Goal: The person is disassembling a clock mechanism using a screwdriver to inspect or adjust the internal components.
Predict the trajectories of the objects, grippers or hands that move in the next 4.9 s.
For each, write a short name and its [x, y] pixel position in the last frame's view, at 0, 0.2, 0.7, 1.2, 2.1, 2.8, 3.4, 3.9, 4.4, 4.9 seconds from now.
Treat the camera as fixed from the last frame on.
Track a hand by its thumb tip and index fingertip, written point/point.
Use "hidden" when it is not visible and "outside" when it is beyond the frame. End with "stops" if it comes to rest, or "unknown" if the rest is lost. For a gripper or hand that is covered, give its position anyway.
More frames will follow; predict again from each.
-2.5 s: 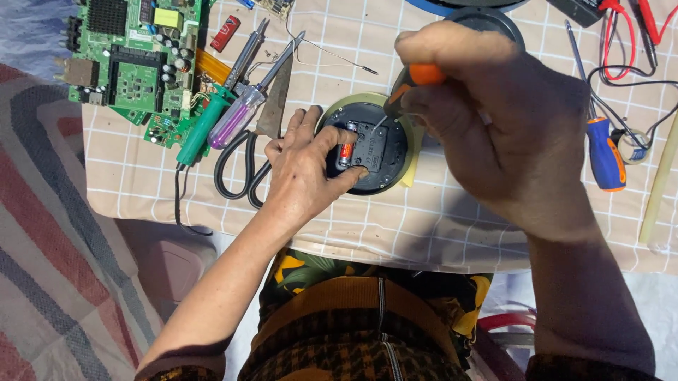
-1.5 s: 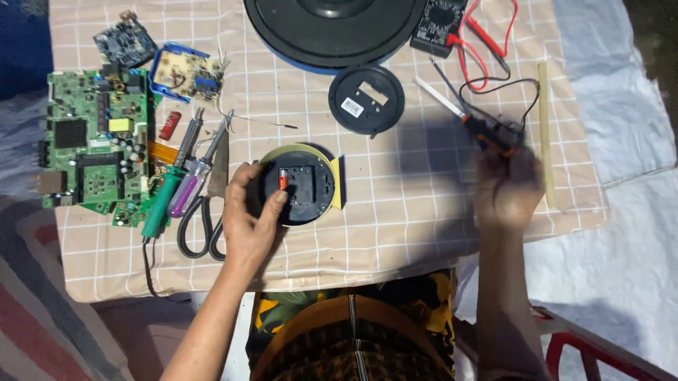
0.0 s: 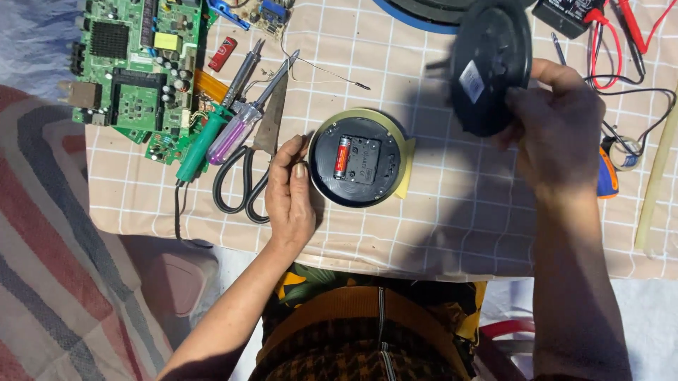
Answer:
round black clock back cover: [489, 68] [453, 109] [382, 155] [359, 157] [359, 157] [365, 159] stops
left hand: [298, 168]/[295, 142] [298, 169]/[295, 143] [299, 170]/[297, 144] [292, 171]/[303, 149] [303, 175]/[301, 144] [315, 170]/[308, 146] [316, 151]/[316, 130] [329, 124]/[328, 135] [334, 122]/[339, 121] [350, 115]/[351, 115]
right hand: [506, 93]/[505, 73] [483, 117]/[483, 90] [421, 142]/[409, 113] [396, 141]/[388, 118] [399, 142]/[401, 130] [409, 155]/[402, 126] [409, 145]/[408, 122] [405, 145]/[404, 125] [403, 148]/[401, 134] [404, 139]/[401, 126]

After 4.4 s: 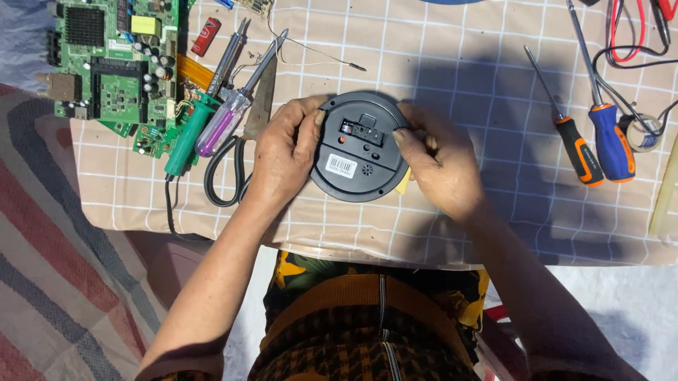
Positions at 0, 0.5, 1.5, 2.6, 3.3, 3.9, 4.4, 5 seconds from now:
round black clock back cover: [358, 146] [360, 144] [361, 167] [382, 174] [383, 173] [383, 168] [377, 171] [366, 170]
yellow clock body with black mechanism: [358, 148] [360, 147] [363, 165] [387, 161] [390, 164] [389, 167] [383, 170] [369, 172]
left hand: [322, 106]/[328, 105] [341, 98]/[342, 98] [358, 135]/[345, 99] [363, 163]/[358, 127] [352, 134]/[354, 113] [351, 125]/[353, 114] [371, 149]/[353, 120] [350, 143]/[337, 117]
right hand: [399, 132]/[397, 116] [400, 122]/[397, 108] [401, 166]/[417, 138] [426, 179]/[462, 119] [404, 192]/[448, 120] [402, 177]/[442, 121] [390, 175]/[427, 122] [409, 165]/[416, 148]

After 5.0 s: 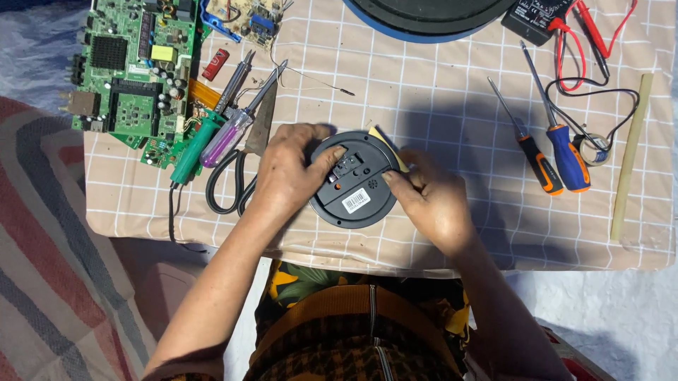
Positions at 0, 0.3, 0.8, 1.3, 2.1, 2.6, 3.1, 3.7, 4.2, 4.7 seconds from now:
round black clock back cover: [354, 179] [351, 179] [349, 177] [349, 171] [371, 149] [348, 162] [348, 169] stops
yellow clock body with black mechanism: [356, 177] [351, 177] [349, 174] [348, 171] [338, 173] stops
left hand: [340, 154]/[328, 133] [334, 148]/[325, 143] [334, 142]/[325, 135] [342, 244]/[306, 125] [254, 152]/[253, 140] [301, 176]/[296, 157] [300, 174]/[300, 166] [299, 162]/[289, 190] [299, 164]/[298, 186] [302, 183]/[309, 177]
right hand: [392, 174]/[398, 161] [394, 180]/[397, 170] [389, 172]/[389, 189] [389, 165]/[394, 175] [403, 164]/[412, 182] [386, 182]/[390, 194] [379, 188]/[383, 215] [388, 192]/[391, 210] [386, 190]/[388, 217] [388, 188]/[385, 222]

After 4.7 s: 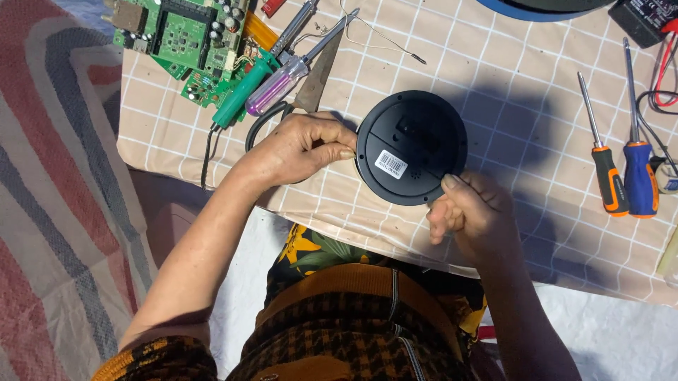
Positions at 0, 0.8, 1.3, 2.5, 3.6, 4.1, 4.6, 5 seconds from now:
round black clock back cover: [411, 147] [414, 141] [436, 134] [507, 56] [505, 61] [506, 58] [509, 65] [515, 64]
yellow clock body with black mechanism: [406, 148] [433, 140] [450, 134] [519, 59] [520, 58] [521, 56] [523, 64] [538, 60]
left hand: [356, 152]/[364, 147] [356, 154]/[367, 144] [391, 119]/[391, 100] [470, 32]/[453, 34] [525, 2]/[516, 3] outside/[515, 4] [528, 1]/[520, 9] outside
right hand: [448, 176]/[435, 210] [443, 175]/[439, 200] [469, 154]/[479, 141] [558, 27]/[566, 1] [541, 12]/[533, 7] [549, 5]/outside [538, 14]/[536, 4] [540, 10]/[535, 3]

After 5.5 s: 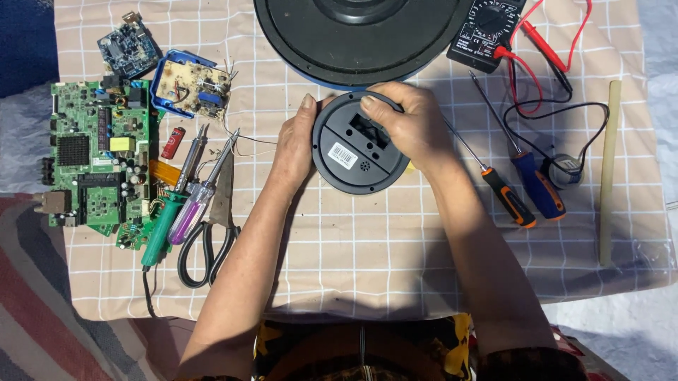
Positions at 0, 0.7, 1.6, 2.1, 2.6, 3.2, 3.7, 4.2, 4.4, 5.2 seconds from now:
round black clock back cover: [360, 142] [366, 141] [353, 147] [357, 144] [347, 146] [346, 145] [365, 143] stops
yellow clock body with black mechanism: [359, 145] [363, 147] [353, 150] [359, 148] [351, 149] [350, 149] [371, 148] stops
left hand: [309, 93]/[340, 102] [332, 96]/[350, 105] [337, 118]/[344, 95] [335, 116]/[340, 96] [324, 116]/[331, 97] [327, 122]/[324, 92] [379, 197]/[380, 96] [374, 193]/[394, 114] stops
right hand: [359, 98]/[355, 95] [361, 103]/[362, 105] [355, 102]/[364, 111] [407, 142]/[395, 117] [392, 156]/[387, 133] [398, 148]/[389, 135] [389, 194]/[384, 110] [383, 192]/[386, 126] [385, 191]/[386, 130] [394, 157]/[386, 130]

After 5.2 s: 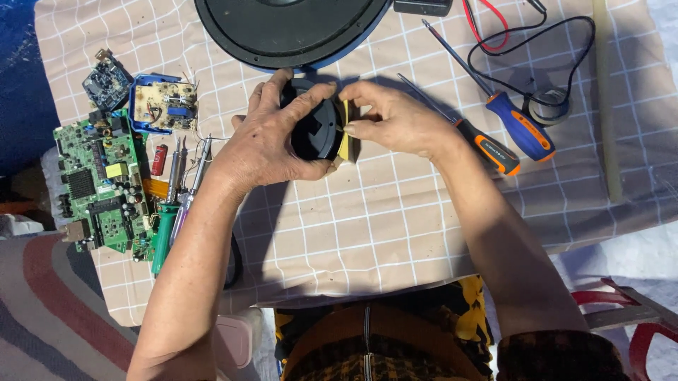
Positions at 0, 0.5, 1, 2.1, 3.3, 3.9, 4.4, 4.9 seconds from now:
yellow clock body with black mechanism: [320, 125] [316, 130] [315, 131] [313, 131] [312, 131] [313, 132] [312, 132] [306, 143]
left hand: [327, 168]/[329, 88] [322, 177]/[330, 94] [319, 174]/[328, 94] [314, 177]/[332, 101] [316, 181]/[331, 98] [323, 184]/[338, 101] [330, 164]/[311, 89] [263, 121]/[265, 111]
right hand: [348, 128]/[336, 102] [345, 134]/[339, 113] [336, 178]/[338, 103] [338, 175]/[338, 111] [342, 142]/[341, 117] [339, 145]/[344, 121] [347, 138]/[340, 109] [328, 112]/[335, 103]

